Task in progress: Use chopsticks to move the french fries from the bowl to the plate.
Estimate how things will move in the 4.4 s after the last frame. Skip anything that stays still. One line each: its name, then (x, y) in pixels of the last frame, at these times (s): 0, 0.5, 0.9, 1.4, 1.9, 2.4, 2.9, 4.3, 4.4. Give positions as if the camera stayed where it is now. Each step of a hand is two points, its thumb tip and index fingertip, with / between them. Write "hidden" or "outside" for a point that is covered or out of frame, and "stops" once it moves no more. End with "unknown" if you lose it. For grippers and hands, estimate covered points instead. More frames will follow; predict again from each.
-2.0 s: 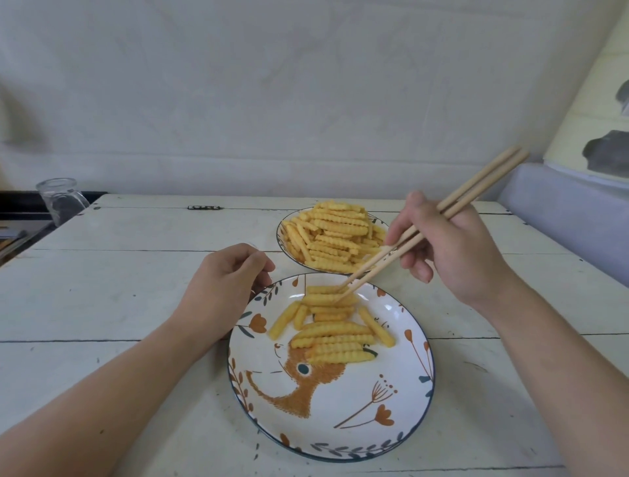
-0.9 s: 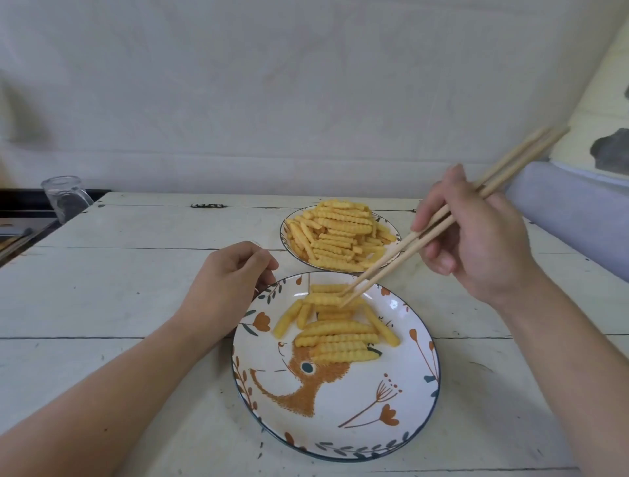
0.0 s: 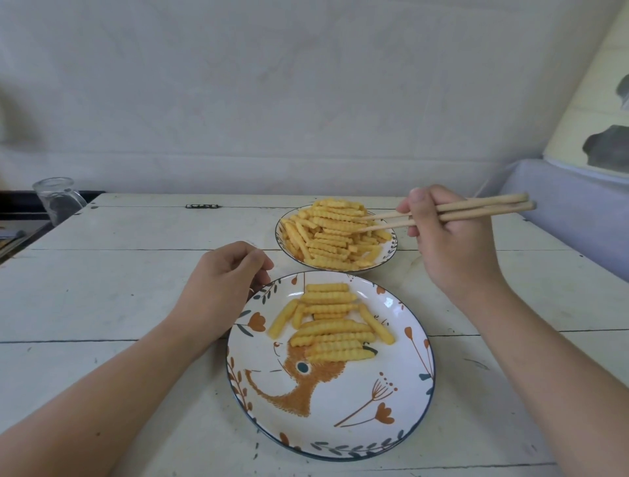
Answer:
pair of wooden chopsticks: (442, 212) (427, 221) (466, 198) (434, 213) (474, 193) (445, 217) (424, 226) (455, 205) (472, 191)
curved crinkle-cut french fry: hidden (335, 227) (336, 235) (336, 237) (329, 243) (329, 316) stops
right hand: (416, 187)/(399, 212) (399, 198)/(389, 223) (443, 169)/(419, 204) (412, 192)/(394, 219) (462, 156)/(420, 205) (416, 187)/(408, 236) (414, 183)/(394, 237) (430, 170)/(422, 216) (446, 164)/(428, 202)

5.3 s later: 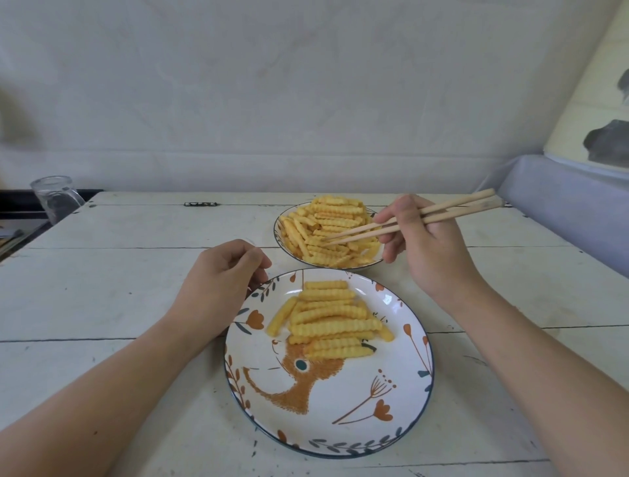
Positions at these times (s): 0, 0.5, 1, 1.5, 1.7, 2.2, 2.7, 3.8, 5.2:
pair of wooden chopsticks: (414, 218) (412, 219) (420, 210) (426, 212) (470, 191) (445, 206) (460, 199) (460, 201) (471, 186)
short crinkle-cut french fry: (325, 240) (325, 239) (328, 235) (328, 282) stops
short crinkle-cut french fry: hidden hidden hidden hidden hidden (360, 246) (350, 256) (342, 315) (342, 315)
small crinkle-cut french fry: hidden hidden hidden hidden hidden hidden hidden (363, 253) (339, 343)
right hand: (402, 193)/(377, 220) (398, 195)/(378, 217) (422, 181)/(391, 213) (422, 172)/(392, 218) (461, 157)/(429, 195) (443, 173)/(416, 213) (477, 150)/(445, 196) (452, 172)/(427, 210) (454, 155)/(438, 194)

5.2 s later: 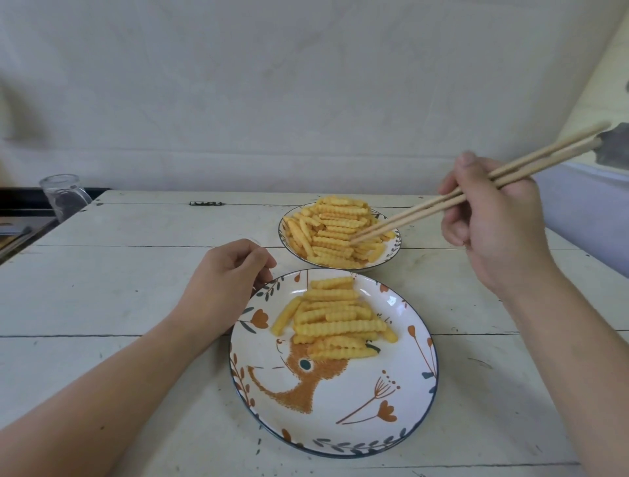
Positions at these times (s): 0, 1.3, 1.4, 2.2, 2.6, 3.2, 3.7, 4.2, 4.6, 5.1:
pair of wooden chopsticks: (478, 188) (422, 248) (427, 246) (421, 220) (427, 212) (422, 251) (475, 188) (424, 217) (448, 198) (389, 232)
wide crinkle-cut french fry: hidden hidden hidden (337, 236) (342, 230) (353, 378) (357, 393) stops
slim french fry: hidden hidden hidden hidden hidden hidden hidden (336, 236) (319, 242) (279, 302)
right hand: (461, 157)/(444, 196) (411, 196)/(407, 255) (395, 205)/(414, 253) (403, 197)/(385, 221) (416, 184)/(395, 215) (391, 218)/(409, 261) (454, 159)/(439, 196) (410, 192)/(392, 216) (480, 147)/(431, 194) (388, 188)/(360, 240)

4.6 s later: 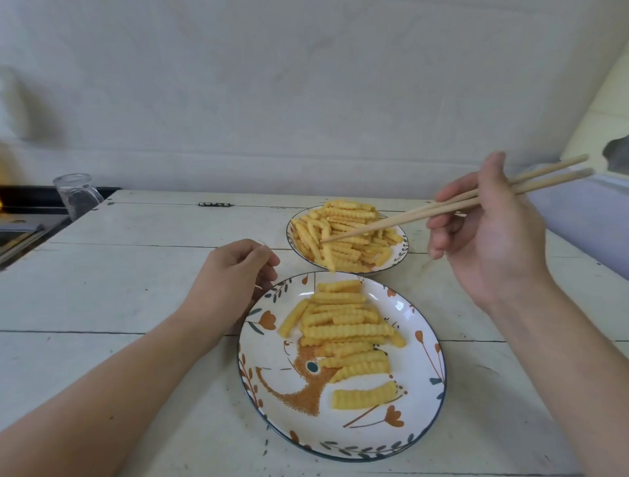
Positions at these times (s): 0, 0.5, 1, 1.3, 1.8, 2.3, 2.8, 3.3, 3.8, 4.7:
pair of wooden chopsticks: (458, 204) (398, 237) (458, 211) (401, 226) (423, 208) (485, 210) (407, 200) (379, 187) (463, 215) (474, 189)
slim french fry: (327, 245) (286, 304) (291, 307) stops
crinkle-cut french fry: hidden hidden hidden (315, 233) (324, 226) (397, 316) (385, 317) stops
long pointed crinkle-cut french fry: hidden hidden hidden hidden hidden hidden hidden (307, 235) (371, 335) (363, 401)
right hand: (491, 153)/(442, 200) (398, 193)/(368, 244) (449, 182)/(423, 209) (385, 205)/(370, 222) (429, 180)/(394, 207) (469, 170)/(458, 225) (402, 168)/(384, 205) (378, 152)/(358, 197) (444, 156)/(443, 226) (466, 160)/(445, 193)

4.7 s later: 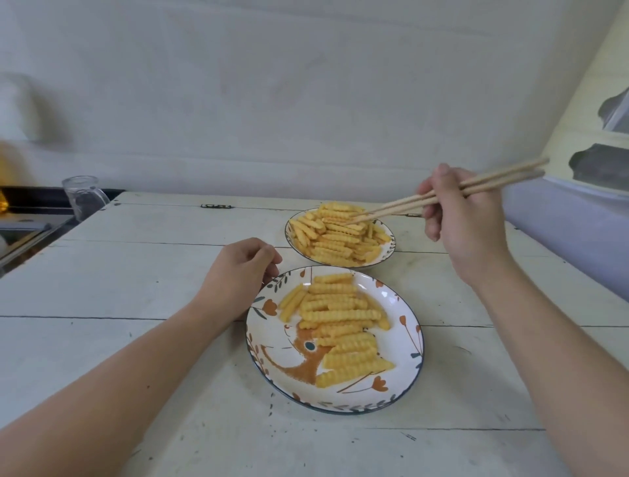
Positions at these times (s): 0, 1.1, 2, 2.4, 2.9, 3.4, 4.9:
pair of wooden chopsticks: (447, 193) (424, 224) (393, 243) (393, 242) (394, 240) (354, 197) (433, 209)
crinkle-cut french fry: hidden (345, 240) (273, 329) (286, 333) stops
curved crinkle-cut french fry: hidden hidden hidden hidden hidden (300, 232) (348, 317)
right hand: (440, 168)/(423, 196) (418, 201)/(395, 221) (405, 197)/(365, 250) (386, 200)/(366, 244) (412, 188)/(382, 233) (346, 174)/(337, 202) (430, 183)/(405, 204)

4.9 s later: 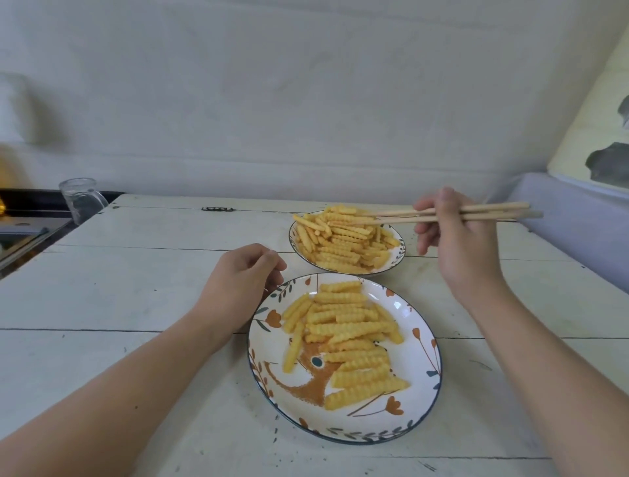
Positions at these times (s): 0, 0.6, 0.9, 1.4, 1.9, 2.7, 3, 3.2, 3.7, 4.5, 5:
pair of wooden chopsticks: (449, 213) (358, 193) (408, 175) (461, 259) (460, 197) (470, 206) (469, 216) (467, 223) (463, 214) (444, 215) (466, 205)
crinkle-cut french fry: (309, 223) (307, 221) (306, 221) (356, 355) stops
long crinkle-cut french fry: hidden hidden hidden hidden (351, 218) (354, 227) (328, 274) (333, 298) (339, 299) stops
crinkle-cut french fry: hidden hidden hidden hidden hidden hidden hidden hidden hidden (356, 228) (345, 239)
right hand: (447, 186)/(418, 208) (352, 167)/(343, 200) (416, 135)/(383, 182) (454, 216)/(447, 261) (456, 170)/(430, 194) (475, 175)/(437, 207) (486, 167)/(443, 217) (475, 174)/(439, 228) (462, 188)/(438, 208) (439, 190)/(417, 213) (482, 165)/(444, 205)

